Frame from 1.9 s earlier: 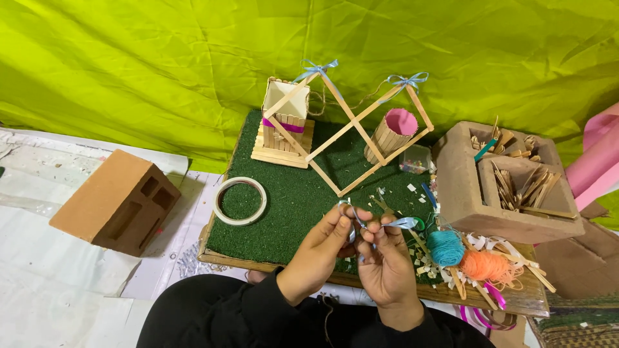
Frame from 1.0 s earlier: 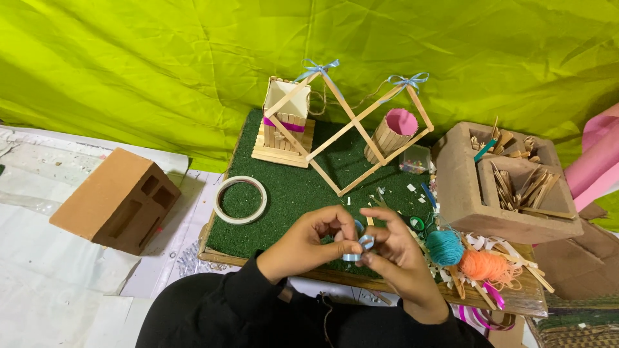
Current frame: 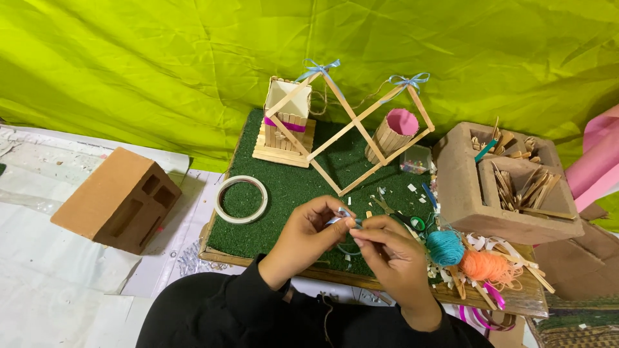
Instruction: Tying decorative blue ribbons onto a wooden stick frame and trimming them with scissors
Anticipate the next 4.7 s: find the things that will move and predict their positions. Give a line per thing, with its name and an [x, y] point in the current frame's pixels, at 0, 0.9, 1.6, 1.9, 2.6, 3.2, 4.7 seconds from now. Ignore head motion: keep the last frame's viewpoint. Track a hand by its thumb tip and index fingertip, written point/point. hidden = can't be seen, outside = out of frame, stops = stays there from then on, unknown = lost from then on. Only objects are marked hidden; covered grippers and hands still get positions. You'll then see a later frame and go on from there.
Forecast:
light blue ribbon: [350, 221] [368, 247] [366, 228] [364, 234] [364, 229] stops
left hand: [350, 226]/[350, 221] [360, 252]/[372, 244] [351, 236]/[358, 230] [357, 245]/[356, 237] [359, 235]/[354, 229] [361, 236]/[353, 233] [346, 219]/[341, 218]
right hand: [357, 246]/[351, 233] [370, 245]/[378, 233] [390, 225]/[369, 210] [376, 236]/[384, 212] [385, 228]/[404, 226] [378, 233]/[405, 232] [396, 228]/[390, 226]

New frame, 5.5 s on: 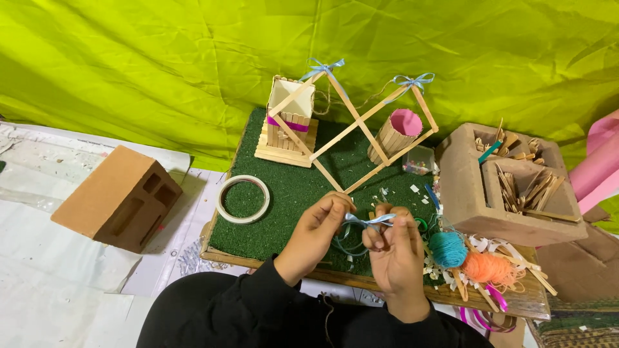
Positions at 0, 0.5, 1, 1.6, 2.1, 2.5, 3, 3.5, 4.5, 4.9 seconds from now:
left hand: [342, 206]/[353, 216] [356, 230]/[355, 220] [357, 221]/[357, 224] [354, 224]/[354, 223] [357, 227]/[361, 227] [355, 230]/[357, 230] [357, 230]/[350, 229] [359, 248]/[361, 205] [353, 222]/[356, 216] [355, 223]/[354, 220]
right hand: [400, 217]/[390, 224] [396, 223]/[383, 203] [368, 225]/[368, 214] [369, 232]/[371, 222] [371, 225]/[371, 220] [373, 230]/[369, 220] [378, 224]/[374, 218] [379, 231]/[375, 217] [357, 227]/[359, 217] [370, 223]/[372, 216]

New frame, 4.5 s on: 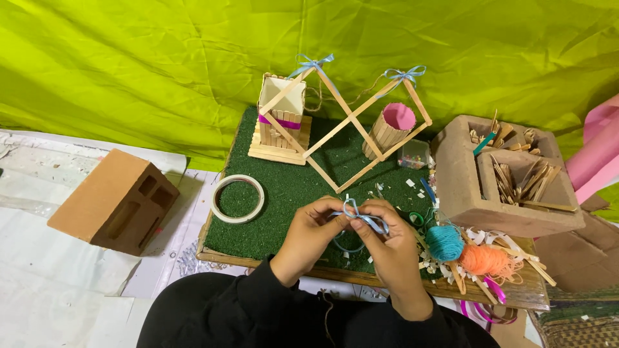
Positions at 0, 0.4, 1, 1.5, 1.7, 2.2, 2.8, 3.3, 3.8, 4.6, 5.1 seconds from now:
light blue ribbon: [359, 216] [365, 214] [358, 214] [357, 216] [359, 217] [359, 225] [332, 199] [329, 199] [331, 199] [336, 202] [352, 226]
left hand: [350, 220]/[354, 214] [352, 221]/[351, 218] [348, 219]/[348, 215] [350, 221]/[354, 206] [350, 223]/[354, 218] [354, 235]/[359, 231] [322, 200]/[324, 196] [320, 194]/[322, 188] [320, 193]/[321, 186] [322, 203]/[314, 172] [342, 231]/[344, 220]
right hand: [354, 225]/[356, 215] [367, 221]/[369, 214] [361, 225]/[359, 212] [367, 220]/[363, 218] [371, 222]/[372, 217] [376, 216]/[365, 208] [360, 224]/[355, 209] [335, 237]/[345, 217] [336, 241]/[347, 218] [358, 228]/[364, 226] [349, 233]/[355, 221]

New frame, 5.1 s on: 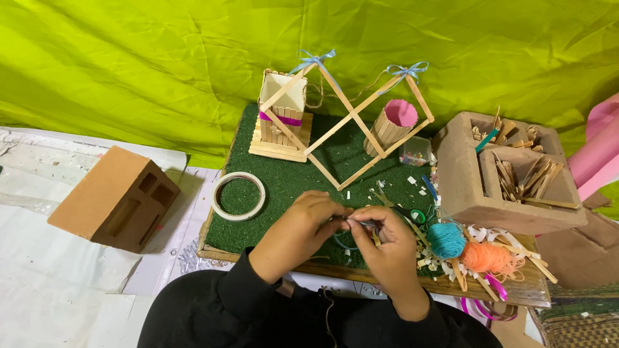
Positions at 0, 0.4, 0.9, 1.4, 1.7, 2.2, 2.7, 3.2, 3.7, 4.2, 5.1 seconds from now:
light blue ribbon: [352, 222] [341, 205] [337, 200] [334, 198] [336, 204] [339, 218] [335, 212] [330, 214] [309, 238] [318, 215] [328, 230]
green-handled scissors: [397, 210] [395, 214] [399, 214] [388, 240] [355, 248] [354, 241] [350, 240] [348, 241] [347, 245] [404, 211] [407, 217]
left hand: [342, 227]/[345, 217] [332, 211]/[332, 205] [332, 207]/[331, 200] [323, 203]/[327, 198] [329, 210]/[331, 209] [335, 223]/[334, 224] [329, 218]/[331, 220] [328, 221]/[330, 209] [329, 226]/[332, 226] [329, 212]/[332, 197] [332, 208]/[334, 196]
right hand: [350, 230]/[355, 218] [398, 233]/[403, 210] [407, 232]/[407, 215] [390, 275]/[364, 244] [358, 278]/[338, 245] [353, 269]/[338, 242] [350, 262]/[338, 244] [350, 266]/[339, 250] [354, 275]/[337, 254] [398, 237]/[419, 201] [336, 247]/[330, 232]

